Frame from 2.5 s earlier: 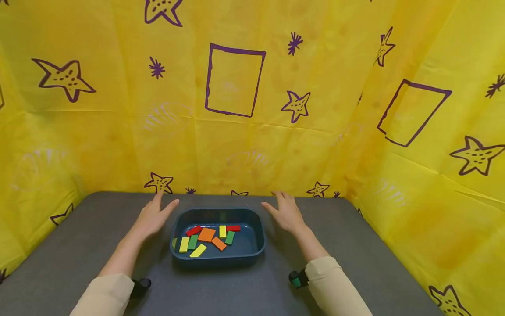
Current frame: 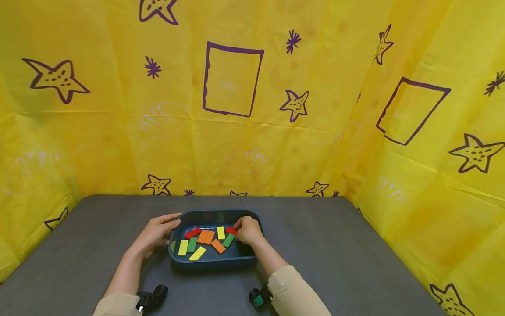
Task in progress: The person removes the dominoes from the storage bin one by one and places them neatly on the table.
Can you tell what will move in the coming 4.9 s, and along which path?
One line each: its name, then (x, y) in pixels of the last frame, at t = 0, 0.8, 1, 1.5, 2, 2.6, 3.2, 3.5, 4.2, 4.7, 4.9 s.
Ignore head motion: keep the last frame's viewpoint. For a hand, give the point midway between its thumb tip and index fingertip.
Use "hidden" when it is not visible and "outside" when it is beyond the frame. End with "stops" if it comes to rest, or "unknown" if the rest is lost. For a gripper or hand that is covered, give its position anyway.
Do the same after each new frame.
red domino: (232, 231) (232, 226) (232, 223) (236, 212) (257, 202) (268, 208) (268, 216) (268, 218) stops
right hand: (232, 237) (232, 232) (232, 229) (236, 216) (255, 206) (267, 213) (268, 219) (267, 222) (265, 223) (265, 213) (262, 208)

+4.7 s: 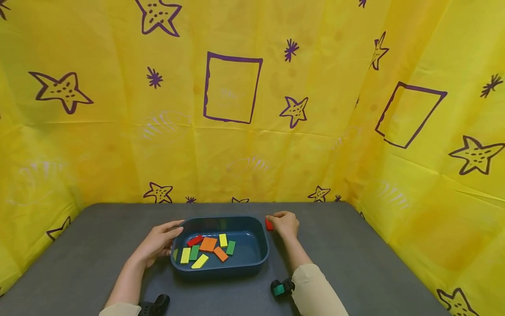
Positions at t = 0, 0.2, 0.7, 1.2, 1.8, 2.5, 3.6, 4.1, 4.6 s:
green domino: (230, 248) (230, 248) (230, 248) (230, 248) (230, 248) (230, 248) (231, 245) (232, 239) (234, 226)
right hand: (267, 219) (264, 214) (250, 209) (233, 220) (228, 238) (228, 250) (227, 252) (228, 244) (230, 230)

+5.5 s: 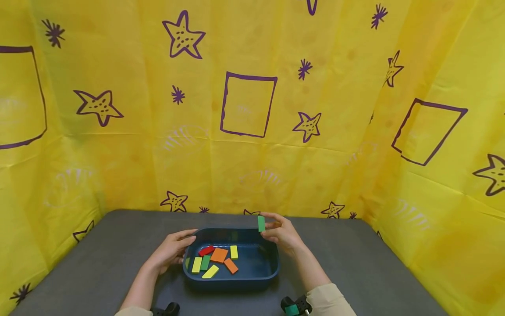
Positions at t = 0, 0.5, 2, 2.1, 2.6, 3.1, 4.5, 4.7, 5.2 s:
green domino: (261, 224) (274, 225) (288, 237) stops
right hand: (259, 226) (273, 224) (289, 241) (289, 242) (289, 244) (289, 244) (285, 232) (280, 230) (269, 226)

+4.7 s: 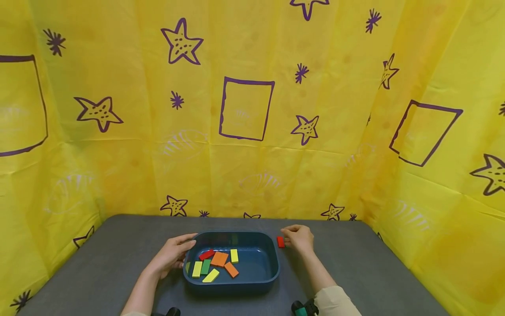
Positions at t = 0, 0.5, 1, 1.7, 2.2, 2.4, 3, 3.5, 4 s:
yellow domino: (234, 255) (234, 255) (234, 255) (234, 255) (234, 255) (234, 255) (235, 257) (234, 256) (236, 244)
right hand: (280, 233) (268, 229) (247, 234) (231, 248) (230, 257) (232, 258) (230, 260) (229, 259) (231, 248)

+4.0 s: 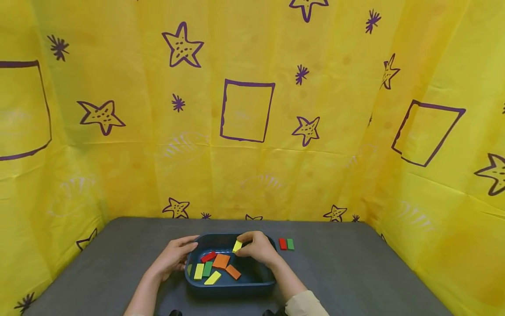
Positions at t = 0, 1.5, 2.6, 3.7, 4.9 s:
yellow domino: (238, 246) (263, 224) (294, 228) (298, 242) (298, 243)
right hand: (233, 249) (261, 225) (294, 229) (298, 243) (299, 244)

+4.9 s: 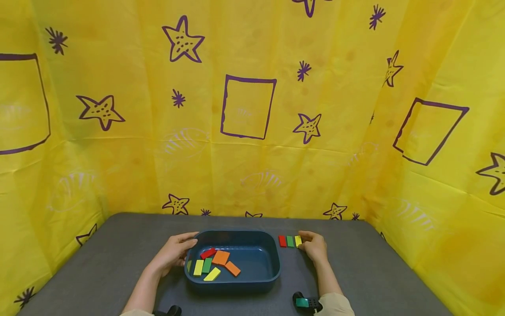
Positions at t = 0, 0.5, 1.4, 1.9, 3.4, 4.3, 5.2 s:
right hand: (298, 242) (298, 242) (288, 227) (263, 228) (228, 268) (231, 275) (234, 268)

